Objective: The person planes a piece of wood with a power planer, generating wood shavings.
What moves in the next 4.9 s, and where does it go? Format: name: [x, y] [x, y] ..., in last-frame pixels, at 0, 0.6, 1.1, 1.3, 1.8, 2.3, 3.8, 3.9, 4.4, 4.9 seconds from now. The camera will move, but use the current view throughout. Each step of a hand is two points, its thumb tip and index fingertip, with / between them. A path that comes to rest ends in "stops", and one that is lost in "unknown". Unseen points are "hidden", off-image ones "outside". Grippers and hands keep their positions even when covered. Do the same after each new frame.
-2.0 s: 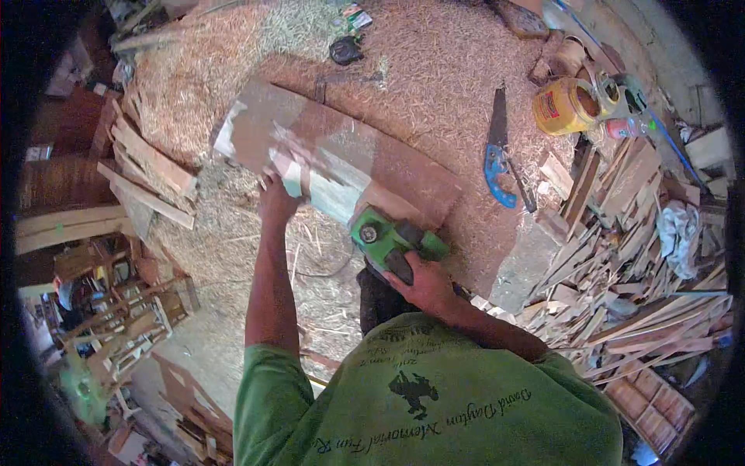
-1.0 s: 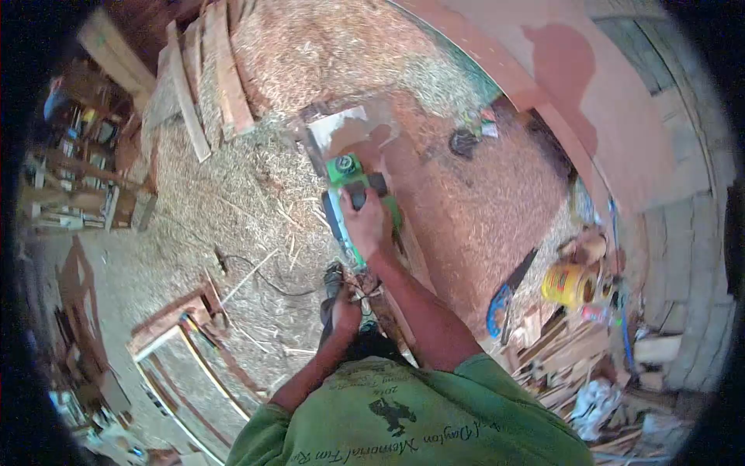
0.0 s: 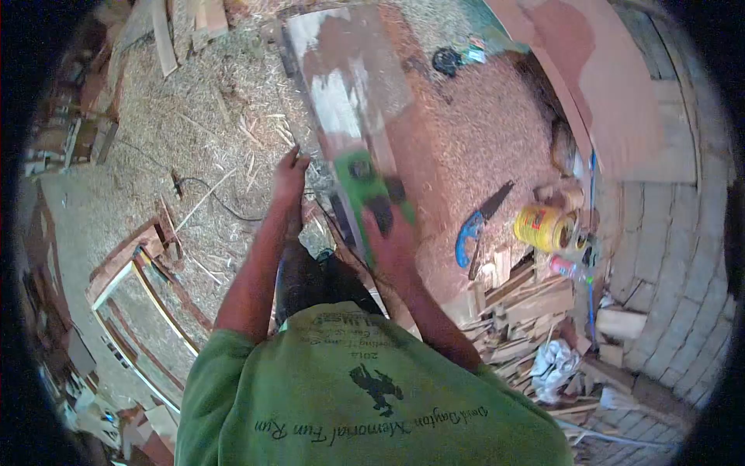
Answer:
green power planer: [370, 205] [387, 235] [365, 150] [350, 109] [307, 29] [302, 32] [357, 80] [350, 64] [323, 12] [411, 257]
left hand: [309, 157]/[296, 146] [336, 140]/[323, 127] [284, 129]/[319, 132] [282, 146]/[313, 145] [352, 185]/[337, 172] [325, 182]/[323, 174] [318, 139]/[334, 133] [320, 143]/[336, 140] [324, 133]/[320, 134] [323, 125]/[346, 127]
right hand: [362, 214]/[380, 202] [374, 263]/[391, 256] [341, 157]/[361, 166] [326, 110]/[349, 122] [292, 11]/[314, 20] [292, 3]/[311, 14] [351, 74]/[369, 84] [344, 51]/[359, 60] outside [409, 277]/[422, 267]

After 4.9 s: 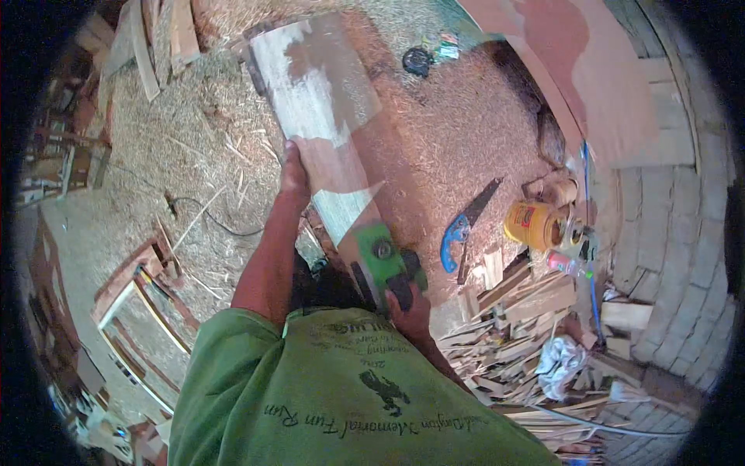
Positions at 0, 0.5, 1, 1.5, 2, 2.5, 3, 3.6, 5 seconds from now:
green power planer: [387, 268] [358, 193] [316, 98] [282, 27] [322, 107] [412, 253] [372, 128] [316, 12] [372, 141]
left hand: [290, 142]/[315, 141] [284, 145]/[306, 142] [281, 150]/[304, 141] [286, 146]/[292, 159] [285, 141]/[291, 153] [287, 139]/[292, 157] [286, 140]/[292, 159] [286, 139]/[289, 151] [286, 140]/[295, 154]
right hand: [384, 288]/[399, 277] [350, 213]/[369, 211] [302, 94]/[326, 101] [267, 8]/[287, 18] [317, 102]/[337, 100] [410, 276]/[426, 267] [363, 129]/[380, 135] outside/[322, 2] [359, 150]/[375, 156]

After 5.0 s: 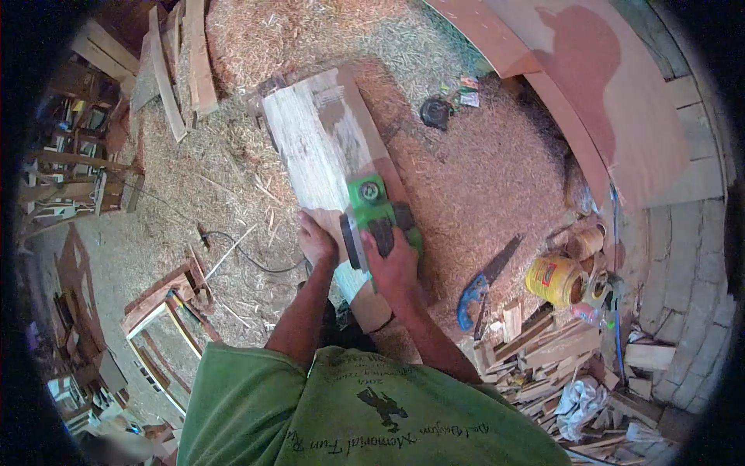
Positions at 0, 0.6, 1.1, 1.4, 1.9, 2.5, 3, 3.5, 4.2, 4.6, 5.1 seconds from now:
green power planer: [380, 224] [322, 101] [350, 172] [443, 320] [428, 247] [353, 77] [410, 229] [434, 286] [366, 113] [353, 92] [427, 330]
right hand: [365, 236]/[384, 237] [295, 77]/[323, 85] [341, 162]/[359, 159] [439, 341]/[452, 329] [420, 259]/[442, 254] [339, 46]/[359, 62] [408, 236]/[426, 222] [427, 311]/[448, 299] [356, 88]/[374, 96] [340, 64]/[358, 81] [421, 351]/[438, 340]

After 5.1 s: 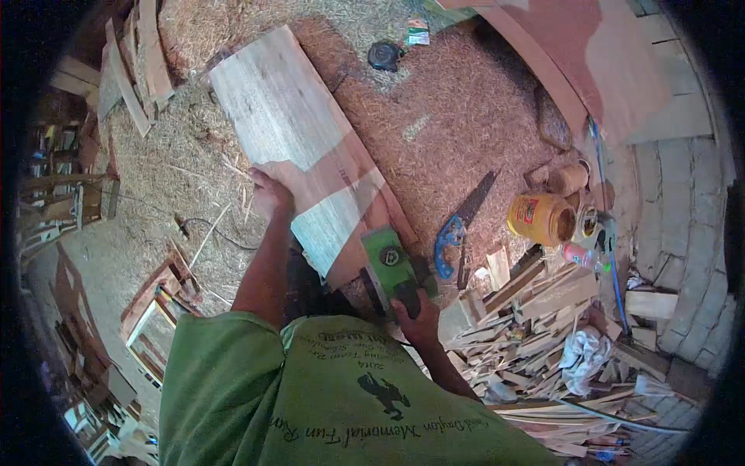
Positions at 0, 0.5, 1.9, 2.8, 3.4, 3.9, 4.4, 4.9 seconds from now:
green power planer: [397, 277] [344, 160] [417, 312] [450, 345] [439, 349] stops
wide wooden board: [309, 151] [309, 151] [309, 151] [325, 179] [302, 151] [290, 161] [304, 159] [337, 150]
left hand: [253, 167]/[267, 183] [252, 170]/[264, 181] [272, 180]/[260, 179] [340, 268]/[337, 266] [322, 262]/[315, 249] [255, 210]/[274, 220] [304, 212]/[294, 205] [352, 155]/[312, 140]
right hand: [392, 301]/[410, 288] [330, 170]/[353, 166] [417, 319]/[429, 316] [462, 357]/[458, 351] [407, 246]/[430, 239] [348, 245]/[377, 241] [367, 259]/[380, 246] [360, 293]/[410, 270]

